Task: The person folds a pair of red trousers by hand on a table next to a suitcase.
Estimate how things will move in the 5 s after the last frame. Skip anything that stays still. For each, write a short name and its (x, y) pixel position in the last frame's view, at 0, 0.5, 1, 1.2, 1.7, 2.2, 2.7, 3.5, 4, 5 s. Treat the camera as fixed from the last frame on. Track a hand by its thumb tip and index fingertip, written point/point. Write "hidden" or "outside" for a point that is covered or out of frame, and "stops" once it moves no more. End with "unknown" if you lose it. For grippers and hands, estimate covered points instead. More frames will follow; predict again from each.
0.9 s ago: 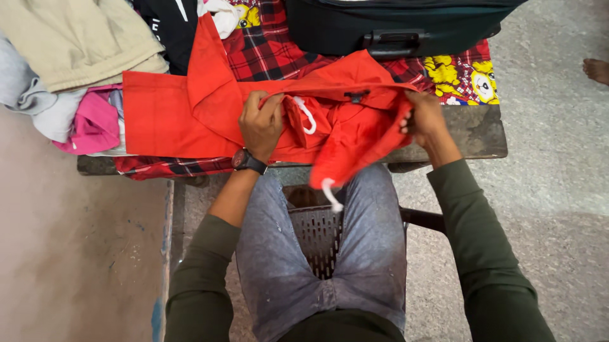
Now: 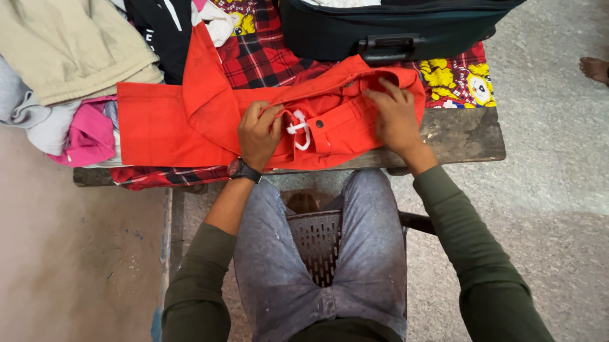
red trousers: (276, 122) (273, 119) (274, 117) (271, 121) (270, 118) (269, 119) (278, 118) (286, 120) (343, 95) (330, 115)
left hand: (277, 116)/(279, 107) (281, 121)/(284, 114) (272, 104)/(254, 99) (278, 104)/(271, 98) (277, 95)/(271, 96) (270, 98)/(261, 104) (310, 76)/(298, 70) (366, 112)/(364, 68) (370, 136)/(340, 63) (164, 102)/(146, 108)
right hand: (381, 112)/(370, 94) (386, 112)/(384, 96) (406, 90)/(407, 89) (414, 89)/(415, 73) (379, 102)/(390, 69) (375, 115)/(393, 108) (403, 73)/(387, 66) (376, 101)/(394, 65) (492, 59)/(495, 34) (476, 102)/(471, 83)

